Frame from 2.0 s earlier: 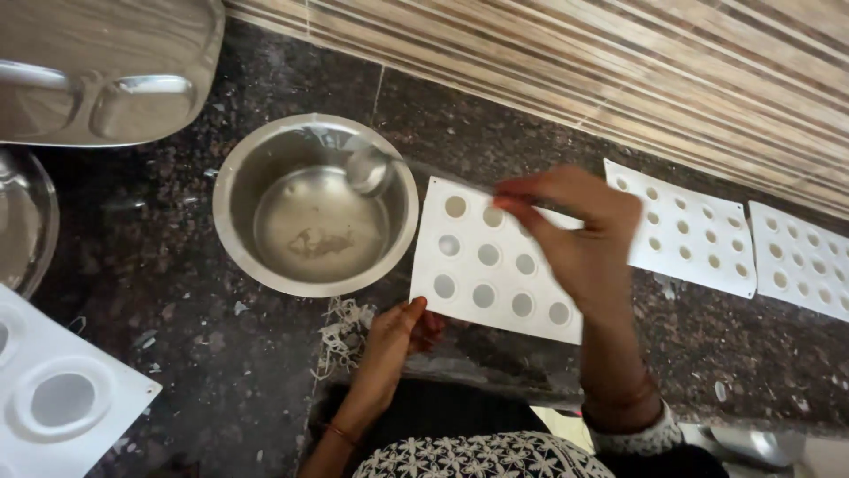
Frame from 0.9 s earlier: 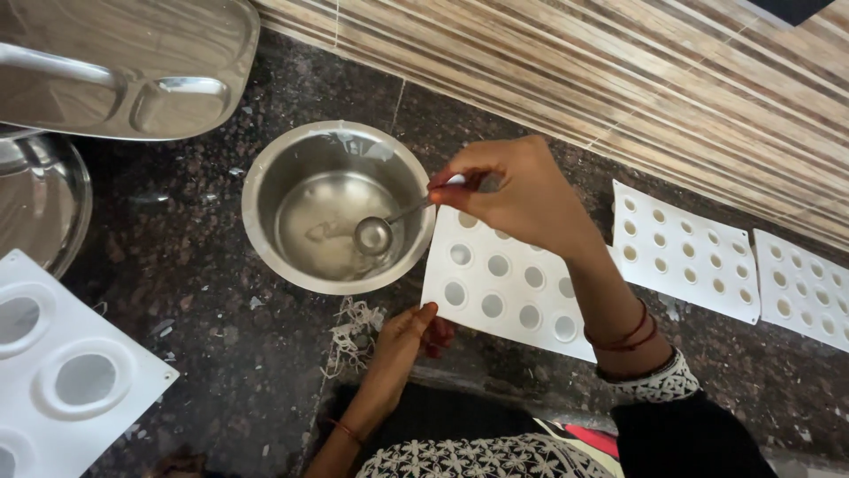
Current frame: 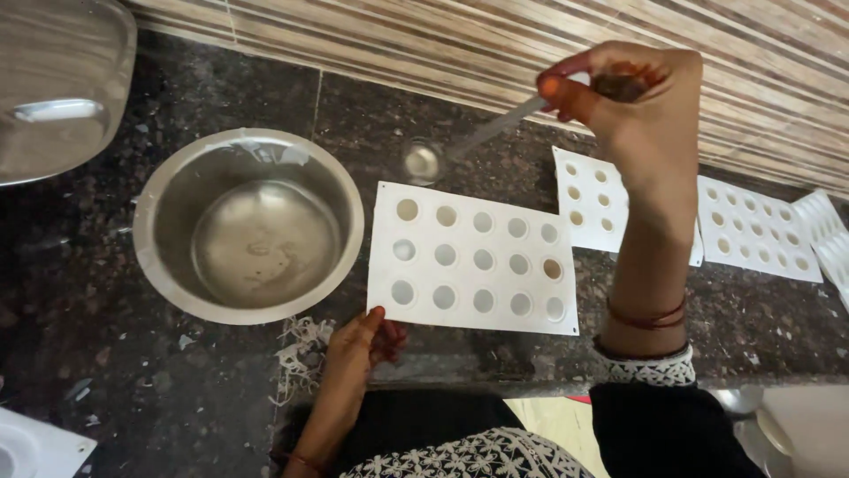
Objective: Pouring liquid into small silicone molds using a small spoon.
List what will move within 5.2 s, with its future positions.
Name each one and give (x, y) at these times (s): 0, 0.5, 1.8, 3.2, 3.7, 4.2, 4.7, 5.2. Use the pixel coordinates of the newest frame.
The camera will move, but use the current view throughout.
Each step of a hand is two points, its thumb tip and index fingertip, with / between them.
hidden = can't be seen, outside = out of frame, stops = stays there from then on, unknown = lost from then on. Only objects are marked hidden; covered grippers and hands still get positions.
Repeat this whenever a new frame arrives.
small steel ladle spoon: (478, 137) (504, 174) (491, 198) (473, 226) (487, 222) (447, 133) (266, 183) (301, 217)
right hand: (548, 83)/(551, 75) (548, 147)/(551, 135) (522, 210)/(529, 196) (487, 284)/(493, 280) (516, 262)/(524, 257) (557, 161)/(566, 149) (311, 193)/(303, 188) (340, 233)/(339, 224)

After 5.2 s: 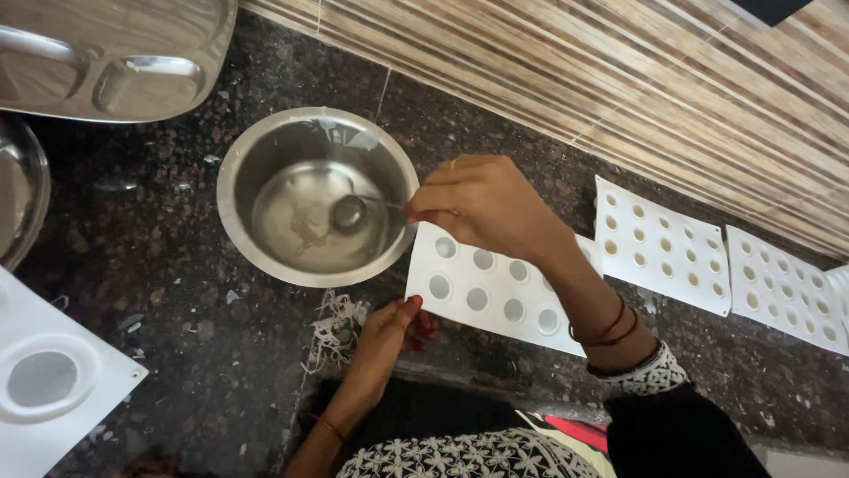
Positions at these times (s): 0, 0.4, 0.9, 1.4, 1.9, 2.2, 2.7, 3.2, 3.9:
small steel ladle spoon: (382, 203) (401, 212) (450, 168) (563, 163) (557, 192) (559, 197) (555, 204) (551, 217) (548, 222)
right hand: (414, 224)/(414, 216) (426, 194)/(423, 182) (505, 122)/(510, 117) (633, 128)/(638, 119) (605, 172)/(607, 164) (605, 180)/(607, 172) (599, 199)/(604, 189) (582, 234)/(588, 222) (574, 248)/(579, 239)

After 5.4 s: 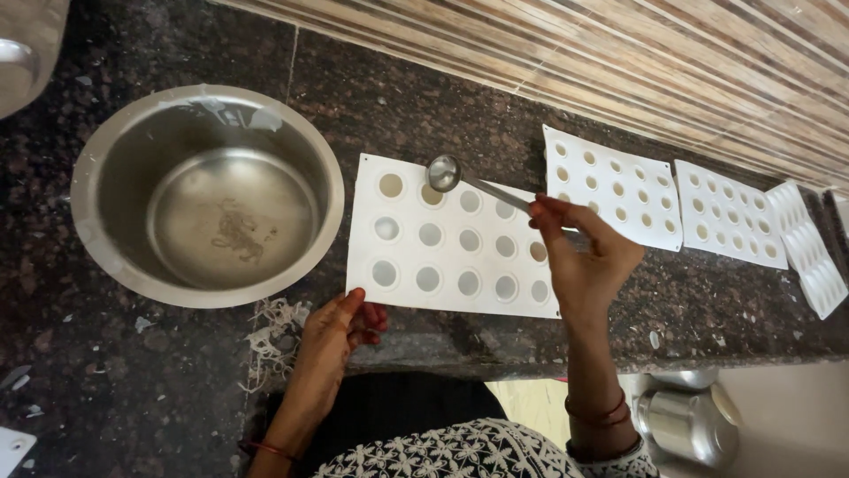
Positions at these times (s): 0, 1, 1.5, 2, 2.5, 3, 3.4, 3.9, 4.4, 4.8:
small steel ladle spoon: (488, 190) (447, 185) (449, 193) (451, 187) (466, 159) (297, 158) (258, 167) (299, 211) (322, 147) (463, 109)
right hand: (535, 206)/(545, 197) (469, 223)/(478, 218) (471, 233)/(479, 231) (471, 241)/(482, 243) (538, 191)/(546, 183) (381, 167)/(371, 153) (302, 199)/(297, 193) (335, 187)/(324, 173) (372, 89)/(366, 70) (550, 45)/(556, 32)

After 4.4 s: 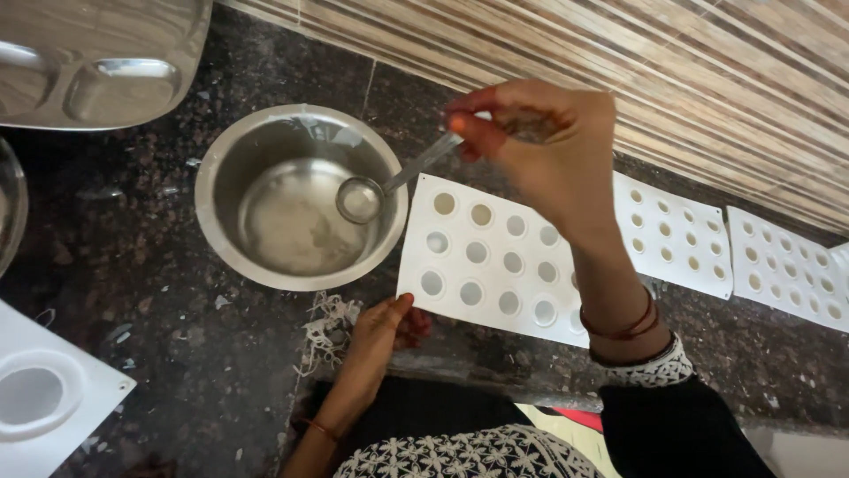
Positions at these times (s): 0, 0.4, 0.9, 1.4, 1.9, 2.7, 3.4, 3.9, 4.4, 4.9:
small steel ladle spoon: (409, 170) (532, 146) (590, 195) (588, 203) (585, 211) (573, 223) (560, 232) (551, 237) (561, 218) (559, 156)
left hand: (406, 296)/(418, 320) (405, 295)/(419, 317) (404, 297)/(418, 316) (403, 297)/(415, 321) (402, 296)/(413, 318) (398, 293)/(410, 316) (396, 291)/(407, 315) (396, 292)/(408, 314) (389, 296)/(409, 316) (234, 442)/(212, 424)
right hand: (457, 125)/(455, 109) (619, 96)/(625, 86) (662, 175)/(665, 172) (646, 196)/(651, 189) (631, 220)/(638, 209) (611, 261)/(620, 251) (577, 291)/(588, 283) (562, 304)/(572, 297) (608, 277)/(615, 269) (623, 227)/(624, 223)

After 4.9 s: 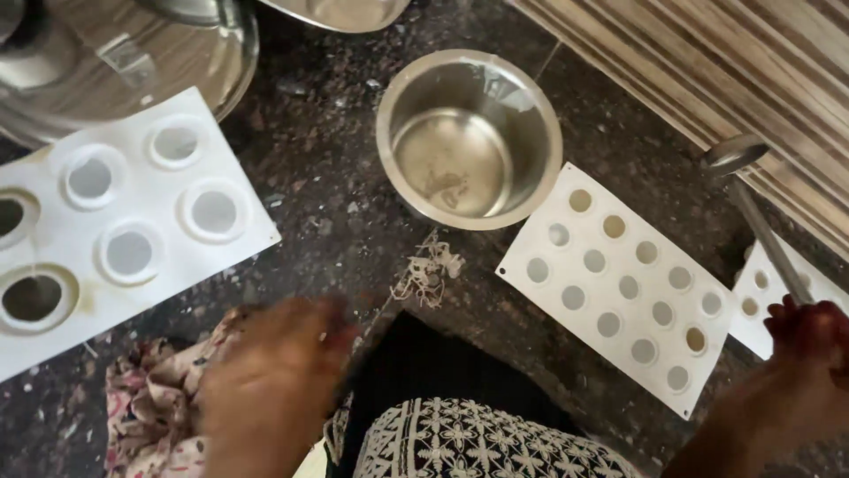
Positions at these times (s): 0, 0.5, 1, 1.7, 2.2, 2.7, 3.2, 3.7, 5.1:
small steel ladle spoon: (756, 219) (751, 213) (739, 237) (736, 230) (736, 230) (720, 213) (732, 232) (724, 246) (736, 278)
pink patterned cloth: (166, 398) (166, 398) (166, 398) (166, 398) (166, 398) (211, 355) (367, 229) (461, 188) (441, 201)
left hand: (347, 330)/(336, 308) (361, 216)/(356, 218) (409, 186)/(400, 199) (424, 206)/(424, 215) (330, 338)/(317, 305) (262, 372)/(256, 325) (338, 206)/(335, 193) (400, 163)/(362, 143) (402, 166)/(362, 148)
right hand: (807, 326)/(811, 322) (820, 296)/(824, 301) (800, 328)/(803, 324) (798, 317)/(799, 312) (800, 314)/(808, 310) (787, 295)/(787, 297) (801, 322)/(808, 318) (788, 328)/(786, 325) (798, 372)/(798, 365)

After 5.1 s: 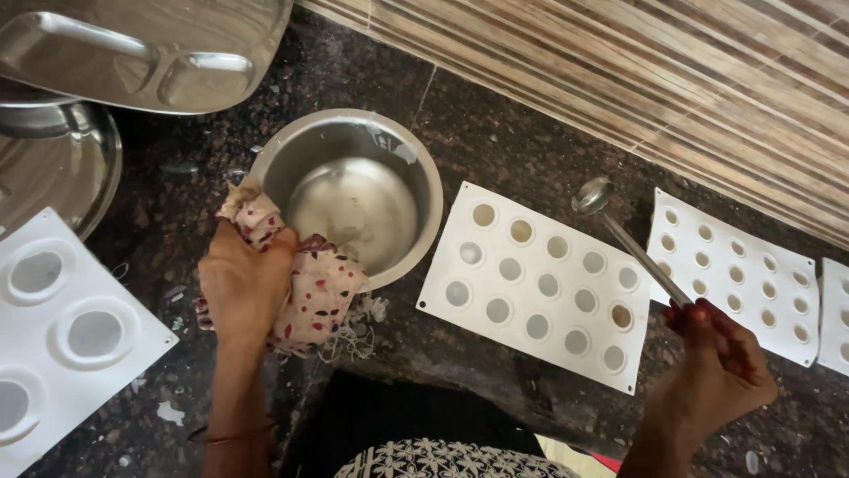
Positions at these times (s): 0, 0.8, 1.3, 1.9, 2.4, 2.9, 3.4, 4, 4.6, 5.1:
small steel ladle spoon: (627, 242) (666, 260) (613, 201) (614, 185) (623, 198) (709, 205) (773, 211) (723, 233) (636, 235) (625, 237)
round steel pot: (345, 199) (373, 166) (491, 138) (534, 139) (558, 150) (573, 155) (555, 147) (460, 148) (425, 145) (424, 147)
pink patterned cloth: (299, 276) (360, 233) (510, 188) (570, 187) (610, 204) (633, 219) (601, 223) (485, 229) (446, 231) (441, 228)
left hand: (290, 232)/(246, 224) (306, 184)/(280, 148) (430, 138)/(415, 103) (476, 139)/(464, 89) (499, 153)/(491, 100) (514, 157)/(509, 114) (489, 163)/(480, 113) (370, 199)/(372, 150) (336, 205)/(339, 162) (346, 188)/(346, 132)
right hand: (701, 312)/(699, 306) (740, 342)/(749, 342) (671, 263)/(682, 250) (631, 245)/(641, 237) (651, 247)/(659, 235) (771, 234)/(785, 215) outside (826, 233)/(834, 228) (686, 248)/(691, 234) (668, 259)/(672, 247)

